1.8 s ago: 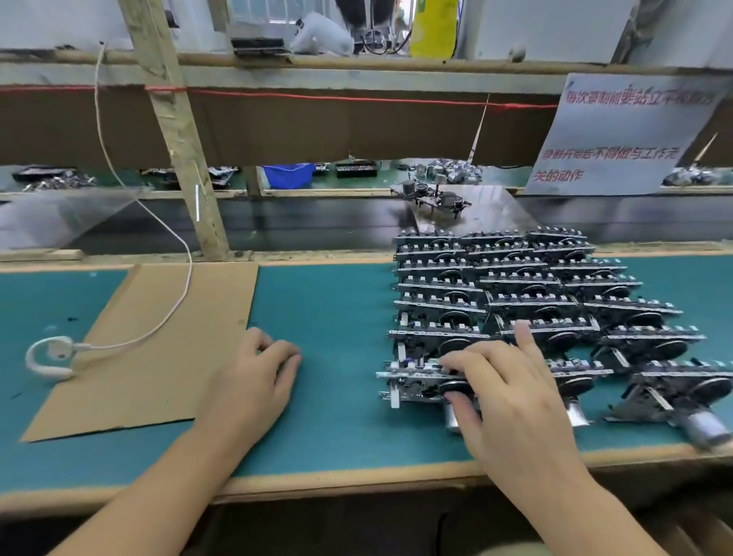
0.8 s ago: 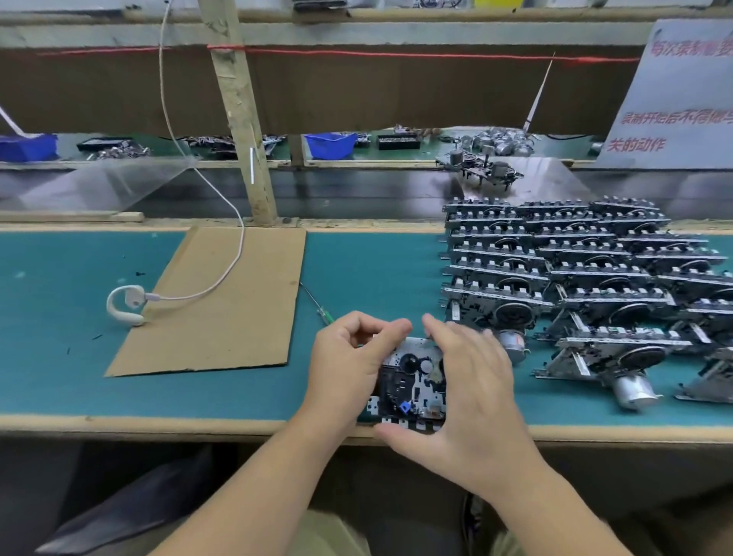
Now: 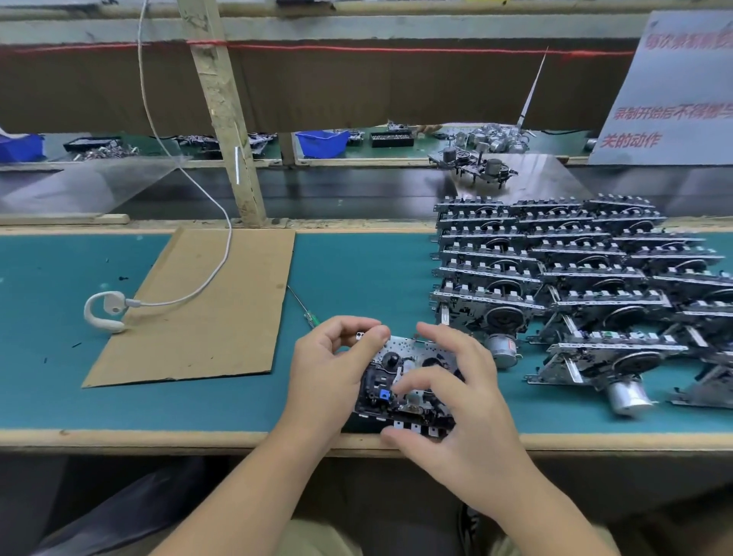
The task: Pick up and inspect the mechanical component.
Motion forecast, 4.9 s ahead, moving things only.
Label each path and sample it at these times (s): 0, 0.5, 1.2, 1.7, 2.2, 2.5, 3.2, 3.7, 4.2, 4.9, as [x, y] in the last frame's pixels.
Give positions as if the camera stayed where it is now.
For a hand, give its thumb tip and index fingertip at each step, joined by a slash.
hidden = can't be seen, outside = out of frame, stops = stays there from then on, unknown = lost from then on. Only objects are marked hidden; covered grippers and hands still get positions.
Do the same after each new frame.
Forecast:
metal cassette mechanism with motor: [407, 387] [406, 384] [397, 375] [400, 377] [401, 372] [401, 378] [402, 374] [399, 373] [402, 382] [406, 387]
left hand: [383, 328]/[382, 322] [379, 329]/[377, 325] [373, 322]/[371, 322] [374, 322]/[372, 323] [368, 319]/[370, 319] [375, 319]/[373, 320] [371, 318]/[369, 320] [370, 319]/[368, 321] [369, 356]/[392, 327] [374, 362]/[399, 329]
right hand: [382, 430]/[395, 390] [385, 425]/[400, 390] [381, 435]/[398, 332] [400, 426]/[400, 332] [411, 432]/[411, 317] [415, 435]/[415, 321] [430, 421]/[422, 325] [420, 418]/[416, 341] [418, 424]/[429, 370] [401, 422]/[426, 442]

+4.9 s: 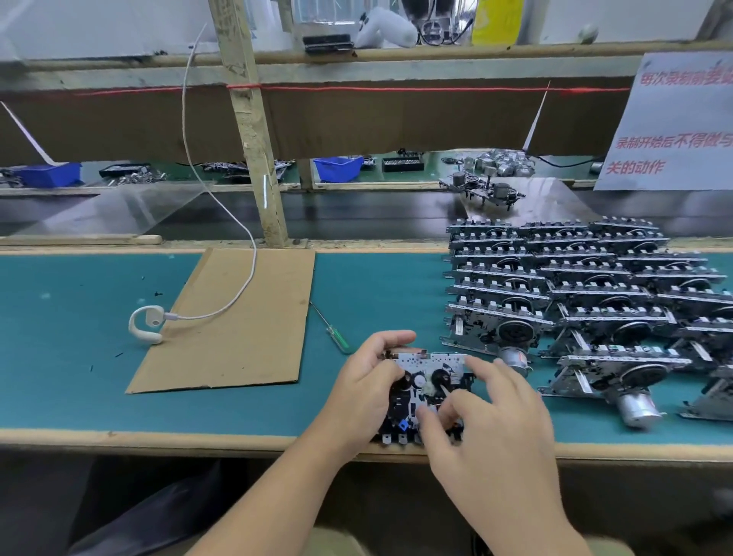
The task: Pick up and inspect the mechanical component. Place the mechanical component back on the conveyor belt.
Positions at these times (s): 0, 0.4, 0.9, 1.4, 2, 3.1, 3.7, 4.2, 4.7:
metal cassette mechanism with motor: [426, 395] [425, 396] [297, 448] [102, 528] outside [675, 331] outside outside hidden
metal cassette mechanism with motor: [499, 329] [499, 329] [499, 329] [499, 329] [499, 329] [499, 329] [499, 329] [474, 373] [407, 384]
right hand: [422, 429]/[446, 447] [424, 426]/[437, 432] unknown

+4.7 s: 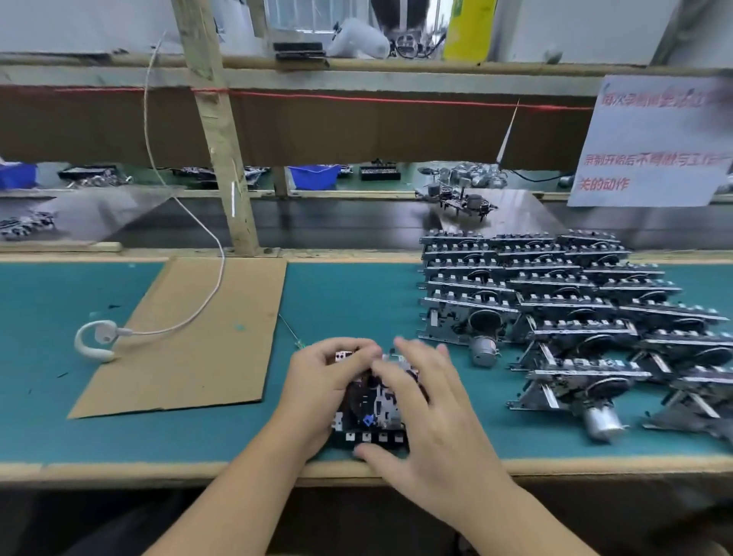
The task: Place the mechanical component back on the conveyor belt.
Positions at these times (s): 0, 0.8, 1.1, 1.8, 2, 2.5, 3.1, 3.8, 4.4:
metal cassette mechanism with motor: [378, 399] [380, 390] [388, 386] [384, 387] [385, 388] [389, 386] [389, 386] [388, 388] [388, 398]
left hand: [383, 348]/[378, 346] [367, 342]/[367, 340] [365, 339]/[366, 335] [370, 337]/[369, 342] [368, 337]/[369, 340] [368, 338]/[369, 340] [363, 339]/[365, 339] [369, 339]/[373, 339] [376, 371]/[384, 348]
right hand: [363, 444]/[376, 368] [352, 434]/[375, 338] [376, 429]/[388, 393] [378, 427]/[397, 339] [380, 427]/[393, 336] [392, 429]/[398, 336] [417, 427]/[400, 335] [399, 418]/[409, 360] [396, 431]/[410, 381]

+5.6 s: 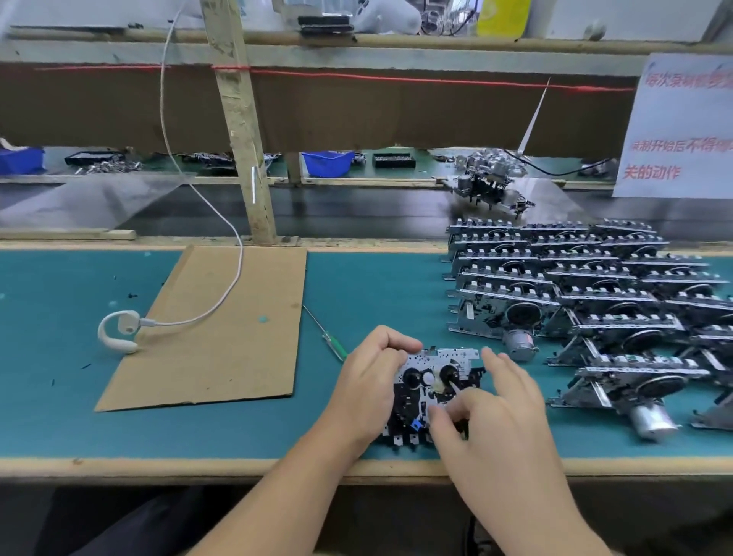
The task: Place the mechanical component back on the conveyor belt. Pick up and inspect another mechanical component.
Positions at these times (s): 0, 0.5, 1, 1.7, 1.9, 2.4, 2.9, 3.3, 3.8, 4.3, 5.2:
metal cassette mechanism with motor: [435, 395] [437, 391] [439, 386] outside outside outside outside hidden hidden hidden hidden
metal cassette mechanism with motor: [630, 386] [630, 386] [630, 386] [630, 386] [630, 386] [626, 391] [467, 360] [450, 385] [447, 384] [453, 379] [453, 378]
right hand: [422, 415]/[437, 435] [261, 338]/[281, 348] [463, 473]/[428, 372] outside outside [647, 420]/[630, 370] [503, 374]/[494, 358] [424, 424]/[448, 330] [412, 415]/[442, 336] [443, 420]/[456, 388] [444, 420]/[465, 330]

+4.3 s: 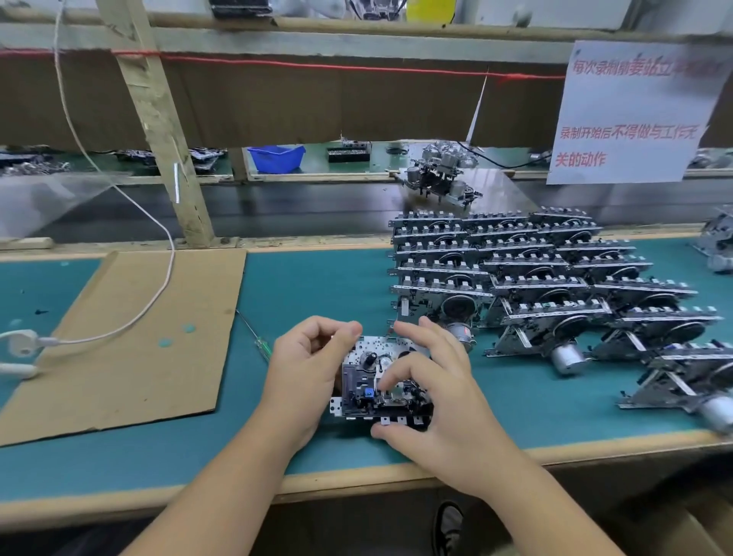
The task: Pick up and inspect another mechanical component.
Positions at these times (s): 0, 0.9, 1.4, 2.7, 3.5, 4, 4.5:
left hand: [356, 324]/[356, 335] [363, 322]/[357, 338] [360, 324]/[358, 335] [360, 321]/[355, 335] [368, 332]/[365, 341] [363, 326]/[353, 345] [357, 324]/[356, 337]
right hand: [373, 425]/[383, 390] [373, 424]/[392, 328] [380, 435]/[402, 311] [364, 453]/[380, 334] [340, 450]/[369, 336] [361, 456]/[371, 331] [376, 430]/[378, 389]

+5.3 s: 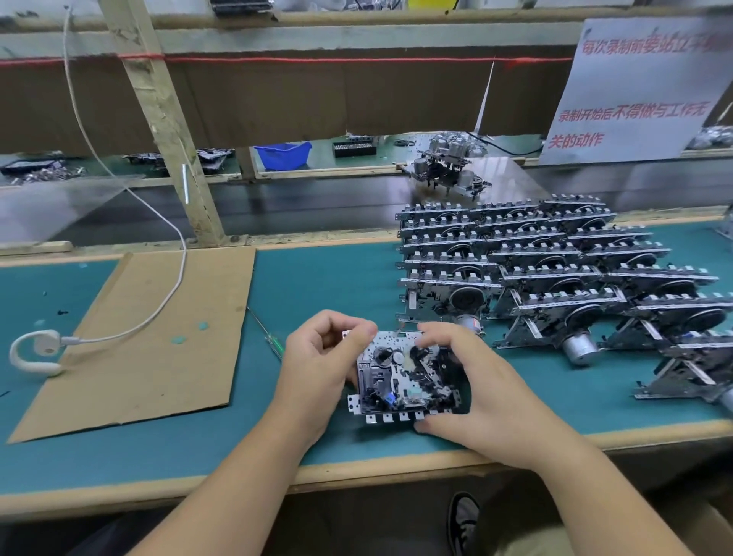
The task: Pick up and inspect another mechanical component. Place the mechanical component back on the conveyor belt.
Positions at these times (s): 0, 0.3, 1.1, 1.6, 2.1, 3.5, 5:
metal cassette mechanism with motor: [401, 376] [401, 376] [419, 387] [415, 375] [410, 362] outside hidden
metal cassette mechanism with motor: [693, 368] [693, 368] [693, 368] [693, 368] [693, 368] [693, 368] [357, 392]
left hand: [374, 327]/[367, 334] [391, 361]/[384, 333] [385, 351]/[396, 341] unknown
right hand: [416, 428]/[416, 346] [416, 429]/[423, 348] [415, 415]/[439, 432] [290, 310]/[302, 320] [404, 370]/[411, 294] outside [336, 444]/[367, 346]

